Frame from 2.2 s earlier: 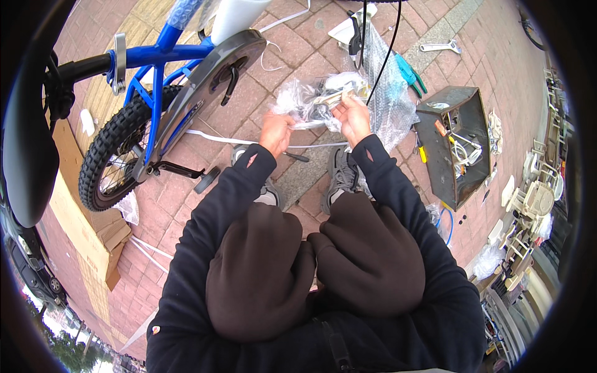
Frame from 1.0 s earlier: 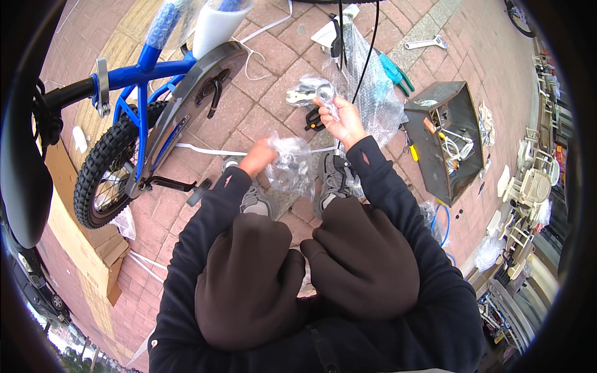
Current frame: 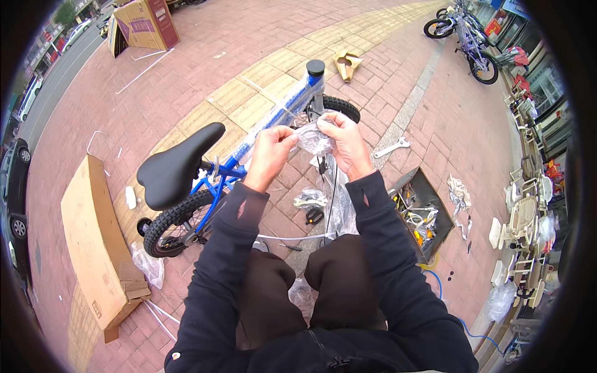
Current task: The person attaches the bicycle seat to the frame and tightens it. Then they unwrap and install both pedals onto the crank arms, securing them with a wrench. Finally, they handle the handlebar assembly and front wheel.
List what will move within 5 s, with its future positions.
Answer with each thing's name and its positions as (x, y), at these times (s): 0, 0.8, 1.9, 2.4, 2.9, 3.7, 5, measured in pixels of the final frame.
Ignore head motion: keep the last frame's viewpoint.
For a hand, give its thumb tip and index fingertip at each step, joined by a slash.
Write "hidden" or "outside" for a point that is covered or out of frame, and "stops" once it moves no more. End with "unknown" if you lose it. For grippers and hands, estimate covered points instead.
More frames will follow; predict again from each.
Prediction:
black bicycle pedal: (314, 215) (314, 215) (315, 220) (308, 222) (294, 215) (300, 217) (280, 231)
small plastic-wrapped part: (313, 140) (283, 156) (316, 184) stops
black crank arm: (252, 197) (252, 197) (252, 197) (252, 197) (252, 197) (253, 195) (259, 183)
left hand: (297, 139)/(298, 138) (255, 131)/(264, 136) (279, 203)/(283, 204) (283, 219)/(284, 218) (279, 208)/(282, 208) (256, 209)/(253, 203) (280, 230)/(278, 226)
right hand: (321, 123)/(321, 120) (304, 146)/(293, 140) (320, 212)/(319, 206) (309, 216)/(308, 213) (299, 209)/(297, 206) (305, 216)/(305, 212) (301, 227)/(302, 221)

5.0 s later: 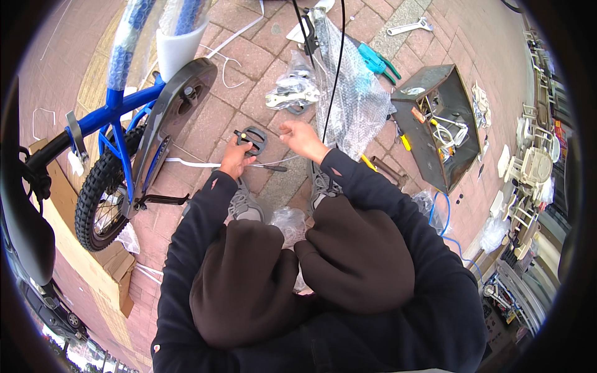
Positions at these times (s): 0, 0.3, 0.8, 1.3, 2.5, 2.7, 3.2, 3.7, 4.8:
black bicycle pedal: (253, 141) (257, 129) (236, 117) (236, 111) stops
left hand: (252, 143)/(249, 135) (254, 133)/(253, 115) (216, 116)/(225, 101) (211, 103)/(227, 88) (211, 94)/(225, 80) (209, 97)/(225, 79) (214, 94)/(225, 81) (211, 95)/(226, 79) (210, 93)/(228, 76)
right hand: (281, 135)/(282, 125) (276, 134)/(273, 123) (250, 115)/(243, 99) (251, 112)/(247, 93) (251, 109)/(247, 94) (251, 109)/(247, 93) (251, 108)/(247, 92) (250, 111)/(245, 93) (249, 113)/(243, 94)

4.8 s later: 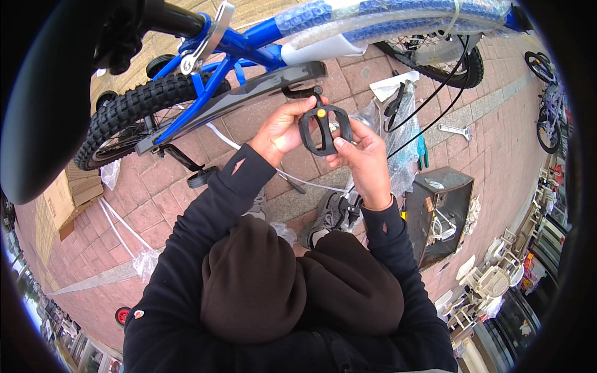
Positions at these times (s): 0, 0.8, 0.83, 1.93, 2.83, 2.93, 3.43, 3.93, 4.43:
black bicycle pedal: (325, 130) (325, 130) (324, 130) (323, 130) (320, 125) (318, 124) (300, 118) (293, 97) (285, 110)
black crank arm: (300, 92) (300, 92) (300, 92) (300, 92) (299, 92) (298, 90) (291, 83) hidden hidden
left hand: (310, 97)/(323, 90) (309, 97)/(325, 89) (308, 97)/(324, 90) (310, 101)/(324, 93) (304, 94)/(320, 90) (303, 93)/(315, 89) (289, 89)/(304, 84) (279, 76)/(294, 66) (274, 87)/(290, 79)
right hand: (338, 139)/(336, 118) (339, 139)/(336, 117) (338, 139)/(336, 118) (342, 134)/(332, 122) (380, 140)/(374, 133) (369, 147)/(366, 141) (338, 191)/(338, 184) (371, 257)/(372, 254) (415, 219)/(415, 222)

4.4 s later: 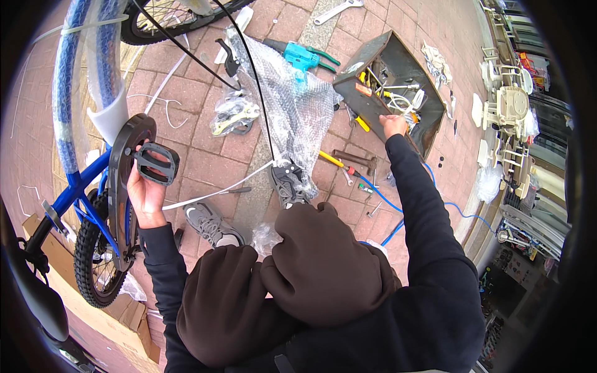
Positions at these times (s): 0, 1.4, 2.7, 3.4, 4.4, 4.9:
long silver wrench: hidden hidden (172, 106) (175, 137) (180, 101) (170, 148)
left hand: (134, 161)/(139, 143) (154, 161)/(164, 137) (158, 155)/(174, 137) (169, 148)/(173, 142) (158, 169)/(155, 160) (173, 165)/(171, 157)
right hand: (380, 115)/(383, 117) (360, 112)/(359, 113) (180, 85)/(168, 97) (167, 136)/(168, 143) (176, 80)/(174, 80) (188, 137)/(183, 149)

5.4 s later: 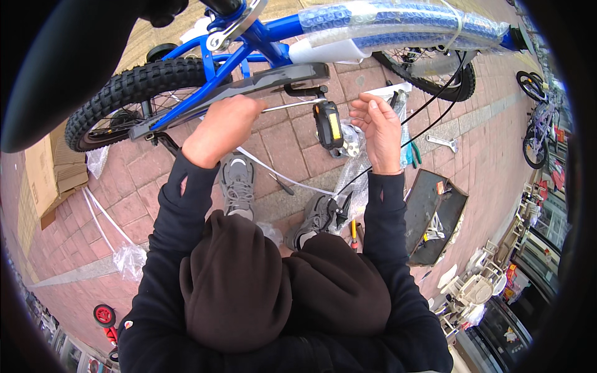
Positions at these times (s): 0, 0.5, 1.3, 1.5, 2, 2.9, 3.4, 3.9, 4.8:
long silver wrench: (285, 106) (363, 97) (348, 121) (268, 125) (310, 108) (361, 90) (389, 101) (284, 128) (366, 90)
left hand: (254, 116)/(259, 106) (297, 85)/(320, 89) (326, 124)/(330, 112) (323, 128)/(325, 109) (321, 121)/(322, 117) (321, 124)/(320, 120) (321, 122)/(322, 118) (291, 138)/(298, 130) (318, 127)/(318, 121)
right hand: (370, 102)/(359, 95) (355, 93)/(377, 77) (329, 110)/(343, 100) (273, 130)/(252, 114) (332, 94)/(326, 96) (367, 85)/(369, 81) (402, 97)/(412, 94) (267, 130)/(267, 132) (361, 88)/(367, 83)

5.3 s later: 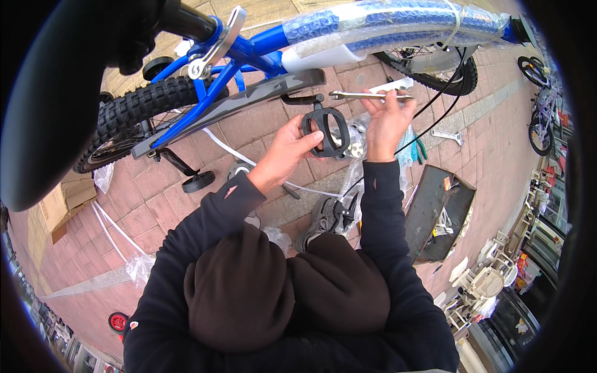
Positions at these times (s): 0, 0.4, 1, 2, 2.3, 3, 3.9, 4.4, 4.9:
black bicycle pedal: (326, 132) (335, 119) (325, 133) (325, 132) (325, 133) (325, 131) (324, 132) (324, 130) (320, 132)
long silver wrench: (370, 96) (306, 129) (358, 99) (348, 100) (367, 113) (324, 104) (362, 95) (384, 91) (363, 92)
right hand: (387, 91)/(391, 91) (299, 132)/(295, 119) (375, 93)/(380, 92) (358, 94)/(354, 94) (366, 106)/(388, 100) (337, 97)/(327, 102) (360, 92)/(366, 89) (405, 87)/(411, 85) (389, 82)/(395, 78)

